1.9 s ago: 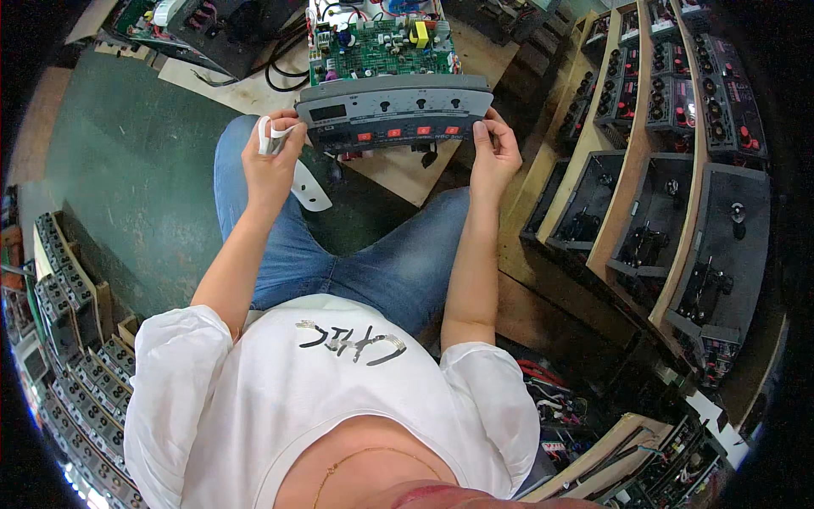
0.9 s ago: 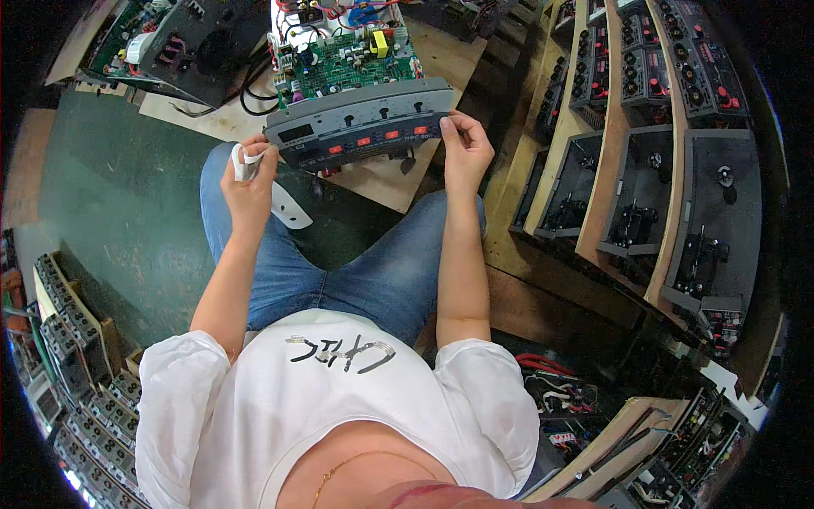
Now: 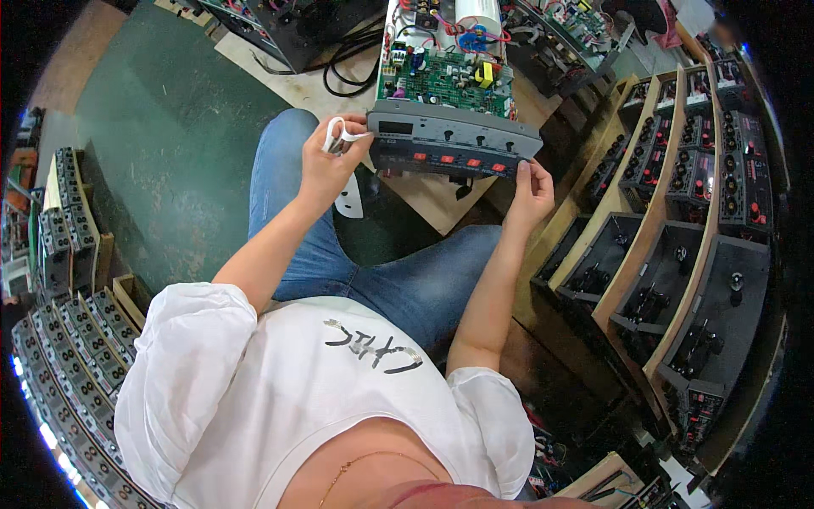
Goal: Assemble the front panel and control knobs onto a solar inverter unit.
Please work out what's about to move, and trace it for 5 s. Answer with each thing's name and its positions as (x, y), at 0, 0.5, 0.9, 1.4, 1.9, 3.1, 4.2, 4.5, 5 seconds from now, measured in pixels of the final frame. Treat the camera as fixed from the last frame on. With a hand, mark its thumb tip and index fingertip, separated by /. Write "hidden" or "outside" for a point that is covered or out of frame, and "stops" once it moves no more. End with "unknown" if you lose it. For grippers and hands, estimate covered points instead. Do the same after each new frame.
right hand: (524, 164)/(526, 163) (524, 165)/(526, 169) (521, 164)/(523, 168) (518, 163)/(521, 167) (514, 158)/(516, 160) (530, 158)/(531, 163) (507, 141)/(526, 126) (488, 143)/(523, 124) (470, 140)/(536, 134)

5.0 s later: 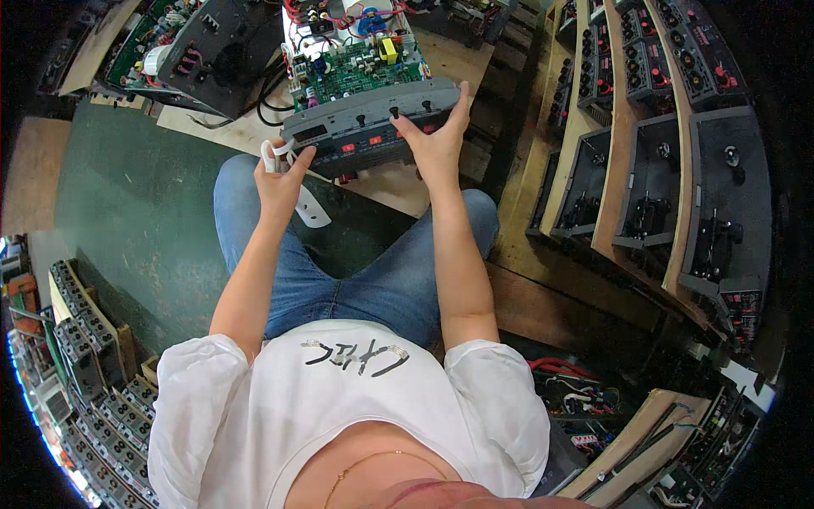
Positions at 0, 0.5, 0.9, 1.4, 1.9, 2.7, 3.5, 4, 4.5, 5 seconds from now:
white backing paper: (276, 162) (281, 161) (290, 166) (283, 163) (281, 166) (285, 173) (285, 178) (286, 174) (288, 174) (293, 176)
left hand: (310, 151)/(296, 143) (313, 154)/(298, 149) (324, 160)/(311, 141) (322, 163)/(311, 142) (319, 167)/(308, 145) (307, 176)/(308, 171) (307, 183)/(303, 173) (315, 175)/(306, 173) stops
right hand: (396, 118)/(460, 86) (374, 129)/(461, 100) (348, 172)/(382, 145) (374, 159)/(400, 131) (346, 165)/(371, 135) (292, 155)/(279, 130) (301, 182)/(283, 170) (471, 80)/(461, 71) (437, 127)/(466, 114) (348, 154)/(361, 130)

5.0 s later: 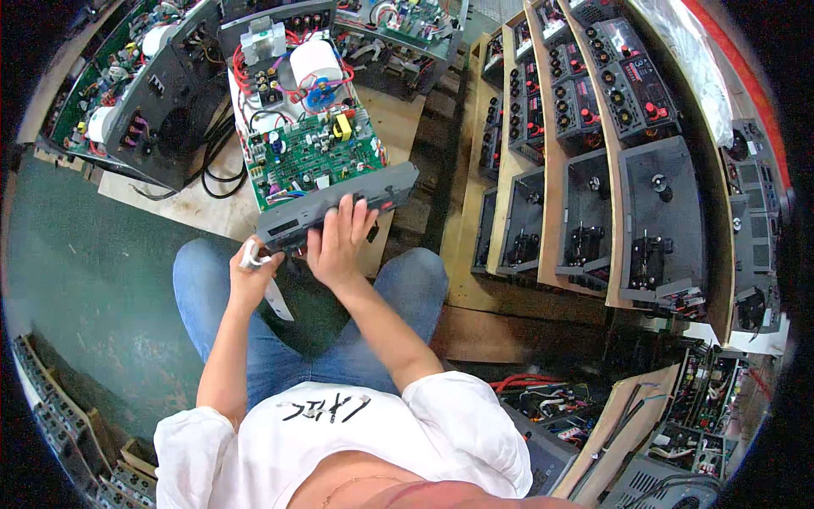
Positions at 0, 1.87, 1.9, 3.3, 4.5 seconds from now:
white backing paper: (256, 258) (211, 202) (218, 165) hidden hidden
clear plastic bag of knobs: hidden hidden hidden (719, 95) (352, 54)
left hand: (281, 258)/(269, 254) (165, 146)/(189, 107) (161, 142)/(187, 99) (294, 225)/(286, 198) (229, 88)/(248, 57)
right hand: (309, 233)/(321, 210) (269, 268)/(254, 212) (315, 233)/(306, 188) unknown

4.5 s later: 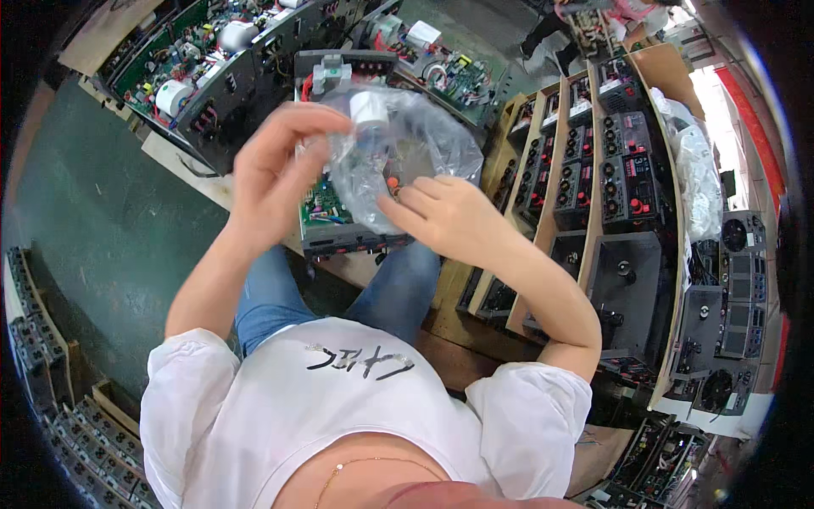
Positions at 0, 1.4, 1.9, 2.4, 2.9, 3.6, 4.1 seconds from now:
clear plastic bag of knobs: (407, 150) (412, 131) (397, 131) (339, 141) (382, 138) (614, 129) (758, 222)
left hand: (328, 156)/(344, 139) (407, 163)/(407, 160) (420, 156)/(421, 155) (421, 123)/(425, 125) (393, 100)/(406, 107) (296, 107)/(317, 122) (264, 132)/(283, 134)
right hand: (418, 220)/(401, 204) (317, 173)/(320, 165) (337, 144)/(334, 130) (382, 136)/(381, 123) (454, 154)/(435, 138) (674, 87)/(678, 77) (736, 208)/(747, 212)

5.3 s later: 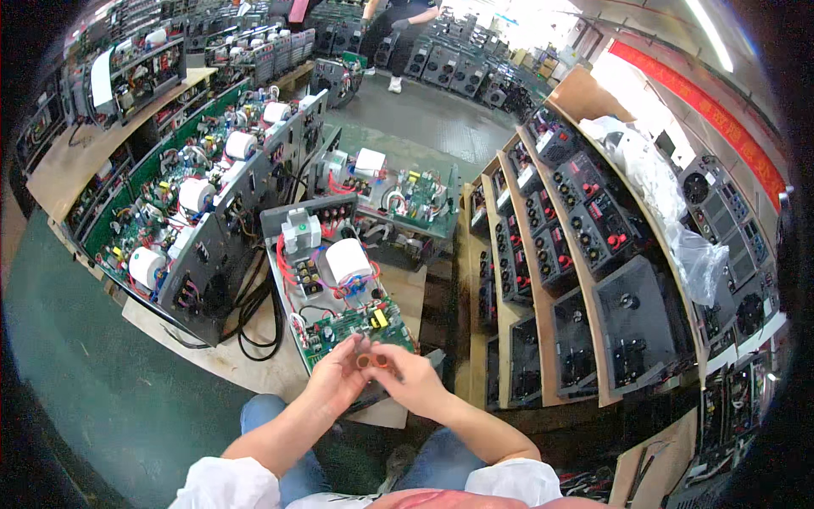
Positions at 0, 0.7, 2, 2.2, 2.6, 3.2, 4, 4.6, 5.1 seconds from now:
orange and black knob: (382, 361) (482, 353) (401, 392) (389, 386) (391, 381) (396, 387) (388, 386) stops
left hand: (347, 338)/(357, 337) (318, 363)/(324, 358) (349, 390)/(335, 376) (348, 390)/(335, 379) (350, 390)/(338, 379) (353, 391)/(344, 375) stops
right hand: (377, 371)/(379, 349) (489, 351)/(486, 339) (400, 401)/(400, 381) (386, 395)/(392, 379) (383, 388)/(394, 372) (399, 389)/(400, 384) (398, 384)/(389, 382) (390, 389)/(392, 385) (388, 391)/(390, 383)

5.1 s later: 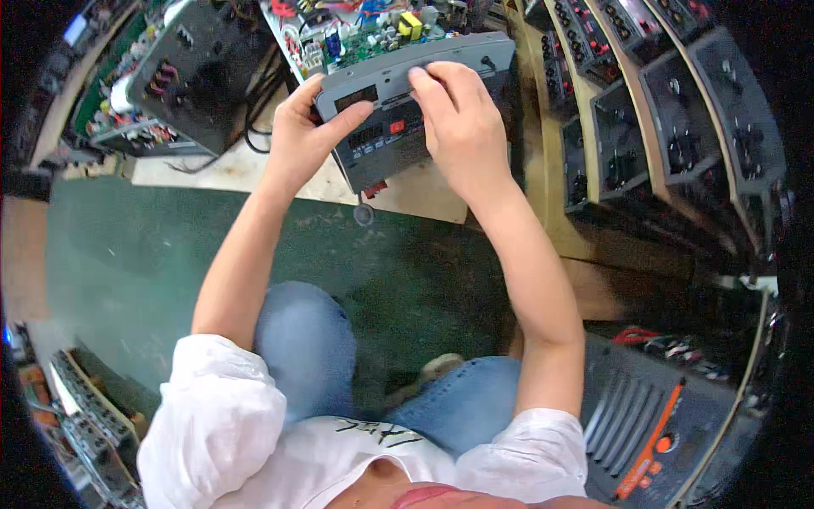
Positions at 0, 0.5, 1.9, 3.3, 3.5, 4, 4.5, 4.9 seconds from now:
orange and black knob: hidden (389, 182) (441, 149) (465, 77) stops
orange and black knob: hidden (392, 204) hidden hidden hidden hidden hidden (302, 168)
left hand: (369, 109)/(356, 92) (367, 136)/(413, 150) (426, 168)/(418, 140) (366, 129)/(367, 109) (366, 127)/(367, 108) (363, 128)/(363, 114) (319, 101)/(322, 82) (274, 133)/(314, 110)
right hand: (428, 100)/(426, 71) (425, 191)/(422, 168) (439, 165)/(449, 118) (474, 93)/(473, 68) (476, 94)/(471, 68) (470, 91)/(461, 65) (480, 119)/(493, 102) (419, 203)/(425, 179)

